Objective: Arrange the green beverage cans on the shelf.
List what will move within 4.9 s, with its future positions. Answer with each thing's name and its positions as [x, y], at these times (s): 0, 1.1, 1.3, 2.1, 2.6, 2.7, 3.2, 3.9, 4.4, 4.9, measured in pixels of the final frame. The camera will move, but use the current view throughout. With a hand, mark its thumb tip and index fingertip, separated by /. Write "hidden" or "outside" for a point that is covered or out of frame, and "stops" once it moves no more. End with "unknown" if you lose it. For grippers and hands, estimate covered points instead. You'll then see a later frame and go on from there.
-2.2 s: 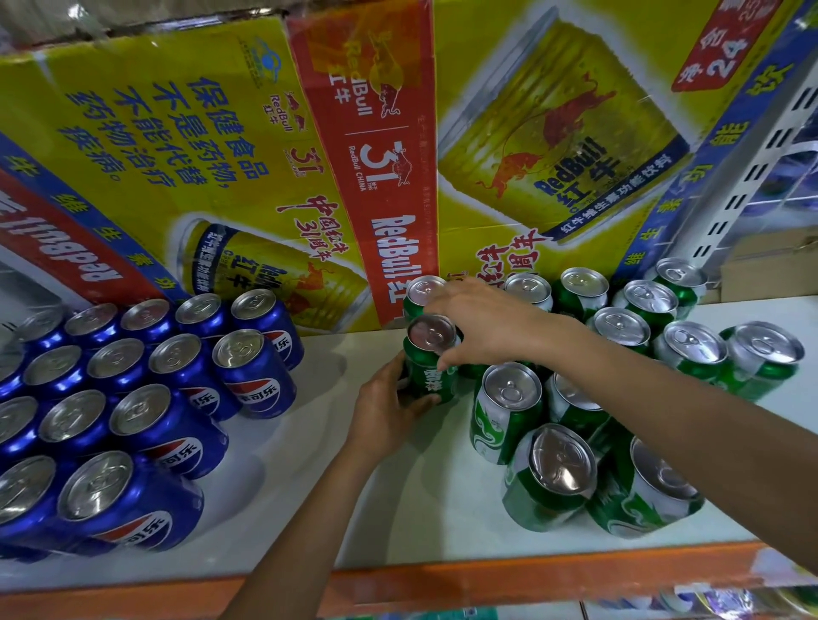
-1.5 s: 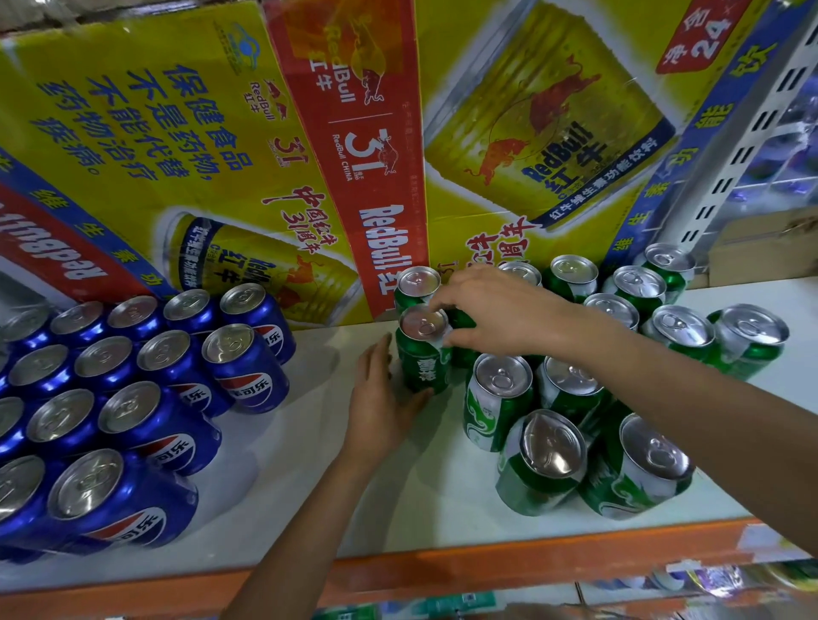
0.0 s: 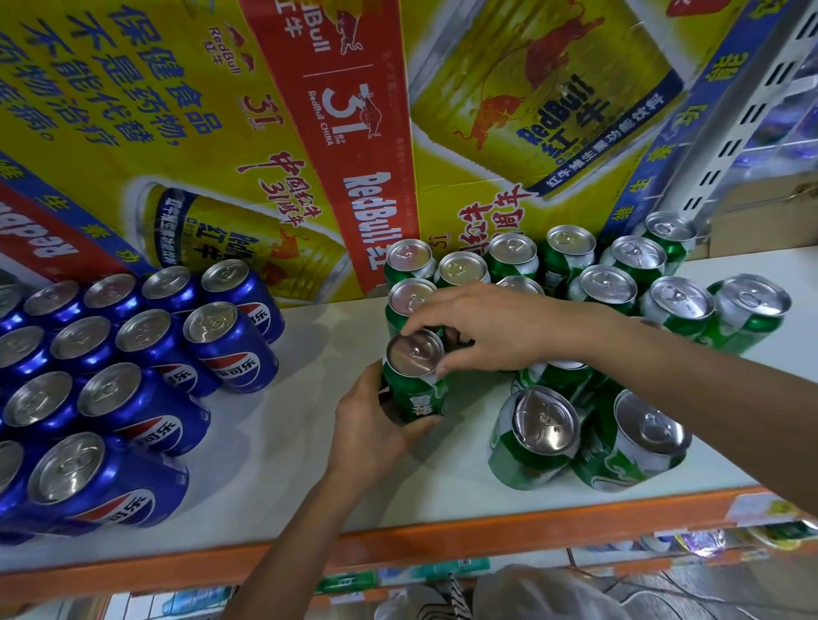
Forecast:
dented green Sprite can: [534, 437] [534, 437] [528, 446] [428, 439] [427, 439] [425, 437] [427, 435] [422, 443] stops
left hand: [442, 416]/[398, 359] [504, 455]/[489, 409] [533, 493]/[504, 407] [454, 493]/[411, 427] [449, 491]/[410, 412] [449, 490]/[407, 410] [449, 492]/[413, 408] [386, 264]/[402, 246] [429, 261]/[415, 254] [420, 259]/[414, 247]
right hand: [424, 368]/[393, 326] [496, 455]/[460, 388] [538, 473]/[480, 409] [453, 401]/[401, 373] [442, 377]/[406, 344] [439, 373]/[413, 343] [432, 368]/[426, 347] [463, 303]/[437, 252] [455, 283]/[461, 253] [459, 267]/[462, 246]

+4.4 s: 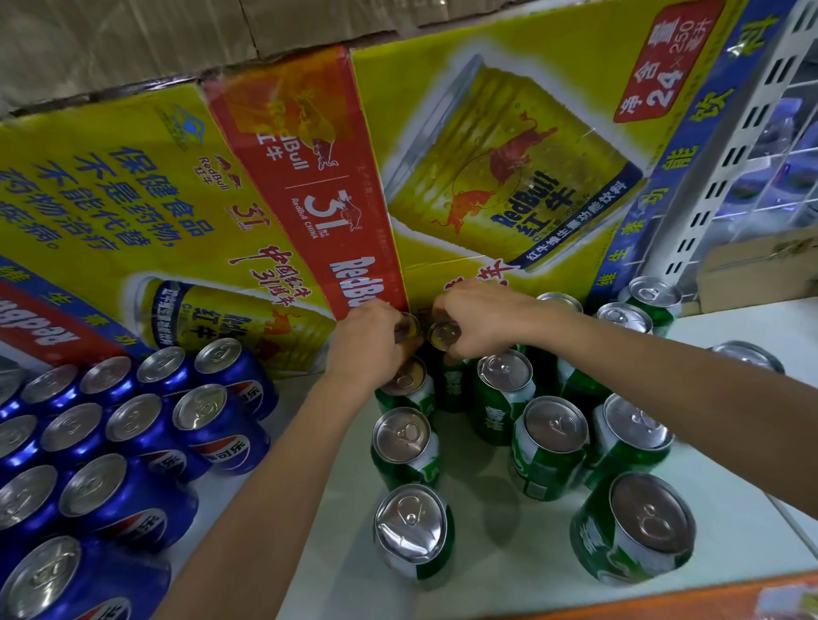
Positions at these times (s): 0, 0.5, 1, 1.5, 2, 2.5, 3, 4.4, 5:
green Sprite can: [449, 360] [449, 353] [450, 351] [451, 349] [450, 346] [450, 347] [450, 347] [452, 325] [452, 325]
green Sprite can: [504, 395] [504, 395] [504, 395] [504, 395] [504, 395] [504, 395] [504, 395] [464, 392] [466, 393]
left hand: [417, 335]/[404, 327] [408, 332]/[402, 319] [414, 332]/[407, 326] [412, 332]/[408, 323] [420, 332]/[409, 325] [415, 333]/[410, 321] [413, 332]/[408, 328] [425, 384]/[406, 374] [426, 385]/[413, 379]
right hand: [443, 356]/[448, 324] [446, 339]/[449, 317] [452, 343]/[438, 305] [462, 341]/[448, 310] [458, 341]/[445, 307] [460, 344]/[438, 304] [458, 345]/[436, 303] [464, 394]/[435, 348] [469, 393]/[434, 347]

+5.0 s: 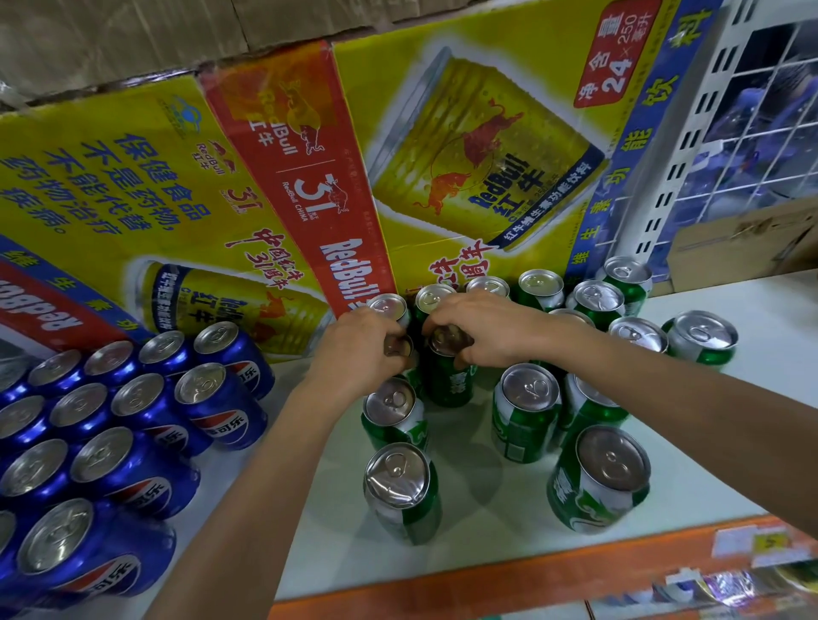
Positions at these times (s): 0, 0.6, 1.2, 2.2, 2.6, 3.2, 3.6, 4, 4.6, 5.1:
green Sprite can: [449, 364] [452, 345] stops
green Sprite can: [525, 410] [519, 417] [460, 430] [453, 420] [453, 418] [459, 398] stops
green Sprite can: [599, 478] [599, 478] [599, 478] [599, 478] [599, 478] [599, 478] [590, 484] [512, 500] [477, 488] [472, 483]
left hand: [412, 359]/[399, 353] [431, 401]/[430, 370] [417, 413]/[418, 382] [413, 417]/[411, 373] [413, 418]/[410, 377] [409, 422]/[404, 395] [440, 464]/[413, 439] [423, 505]/[417, 422] stops
right hand: [452, 365]/[419, 324] [530, 432]/[480, 373] [472, 424]/[424, 388] [473, 410]/[414, 377] [477, 407]/[414, 375] [510, 441]/[481, 390] [584, 519]/[580, 448] [536, 494]/[468, 483] [501, 494]/[433, 443] [498, 476]/[428, 440]

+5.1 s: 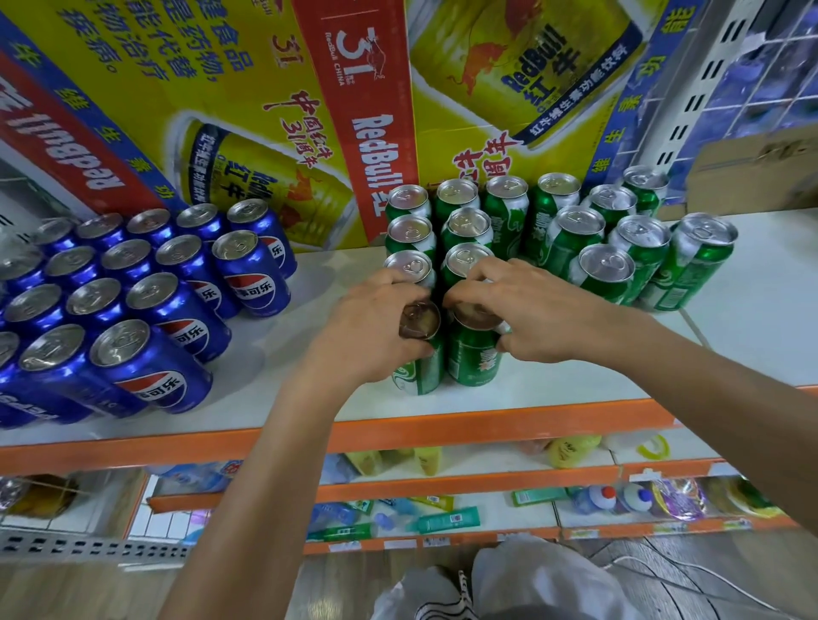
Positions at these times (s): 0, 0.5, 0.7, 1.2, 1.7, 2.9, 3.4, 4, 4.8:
green Sprite can: [506, 215] [506, 215] [506, 215] [506, 215] [506, 215] [506, 215] [509, 210] [510, 208] [537, 170]
green Sprite can: [570, 238] [570, 238] [570, 238] [570, 238] [570, 238] [570, 238] [570, 238] [570, 238] [587, 224]
left hand: [434, 347]/[431, 281] [440, 320]/[429, 275] [459, 282]/[450, 249] [505, 337]/[489, 302] [523, 300]/[508, 257] [526, 259]/[505, 246] [471, 192]/[457, 191] [467, 185]/[459, 184] [488, 229]/[477, 231]
right hand: [499, 329]/[440, 296] [494, 335]/[447, 277] [513, 298]/[474, 249] [514, 273]/[482, 244] [519, 232]/[496, 204] [526, 227]/[509, 203] [500, 200]/[502, 173] [514, 201]/[493, 179] [548, 236]/[584, 201]

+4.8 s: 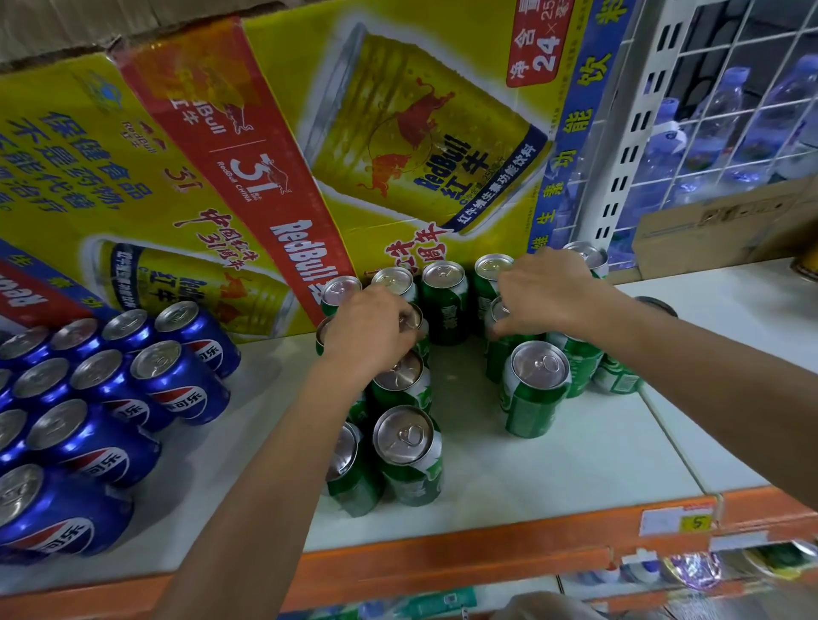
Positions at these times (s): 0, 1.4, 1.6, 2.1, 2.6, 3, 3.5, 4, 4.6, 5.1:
green Sprite can: [505, 337] [454, 340] [454, 340] [460, 324] stops
green Sprite can: [534, 387] [534, 387] [534, 387] [534, 387] [521, 388] [505, 391] [462, 389] [463, 389] [466, 376] [466, 376]
left hand: [421, 325]/[409, 329] [408, 315]/[405, 307] [410, 315]/[405, 306] [415, 325]/[408, 309] [423, 357]/[411, 342] [423, 358]/[412, 342] [424, 380]/[417, 340] [426, 382]/[418, 339] [454, 368]/[449, 334] [475, 381]/[478, 360]
right hand: [480, 334]/[512, 297] [458, 342]/[431, 298] [458, 339]/[430, 295] [463, 337]/[450, 288] [525, 388]/[492, 354] [501, 406]/[485, 349] [471, 393]/[428, 352] [471, 388]/[429, 338] [510, 356]/[467, 315] [590, 346]/[535, 302]

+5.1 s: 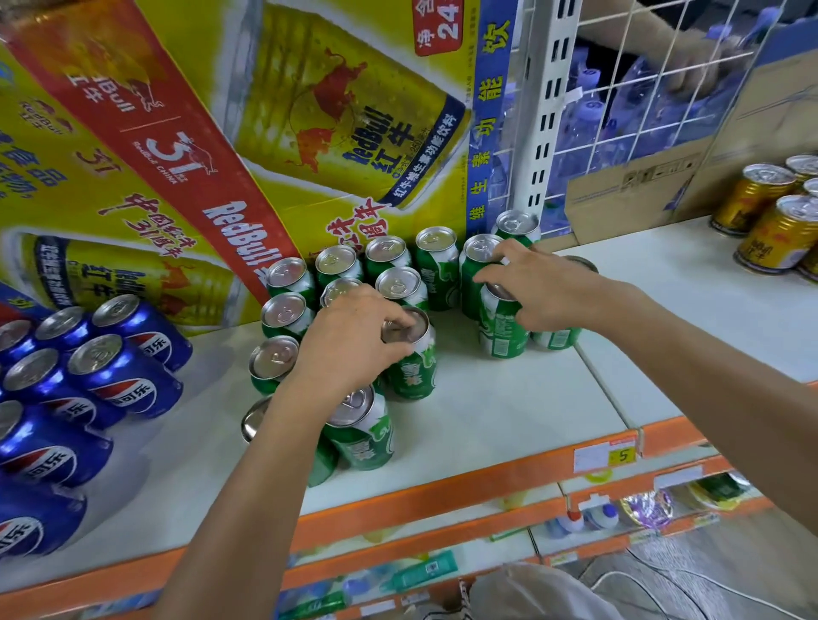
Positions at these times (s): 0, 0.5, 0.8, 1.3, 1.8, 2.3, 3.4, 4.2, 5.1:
green Sprite can: [504, 318] [475, 395] [427, 412] [418, 405] stops
green Sprite can: [437, 266] [437, 266] [437, 266] [437, 266] [437, 266] [439, 256] [448, 239] stops
green Sprite can: [481, 268] [481, 268] [481, 268] [481, 268] [481, 268] [481, 268] [482, 275] [458, 294] [457, 293]
left hand: [414, 345]/[417, 325] [406, 347]/[408, 329] [385, 360]/[391, 342] [368, 347]/[381, 337] [406, 266]/[399, 243] [409, 249]/[395, 257] [423, 283]/[403, 280] [417, 290]/[408, 264] [420, 290]/[401, 272]
right hand: [521, 304]/[471, 268] [470, 394]/[431, 352] [427, 415]/[393, 370] [400, 380]/[389, 350] [450, 251]/[431, 226] [447, 251]/[410, 223] [484, 272]/[446, 247] [457, 292]/[431, 253] [530, 297]/[528, 259]

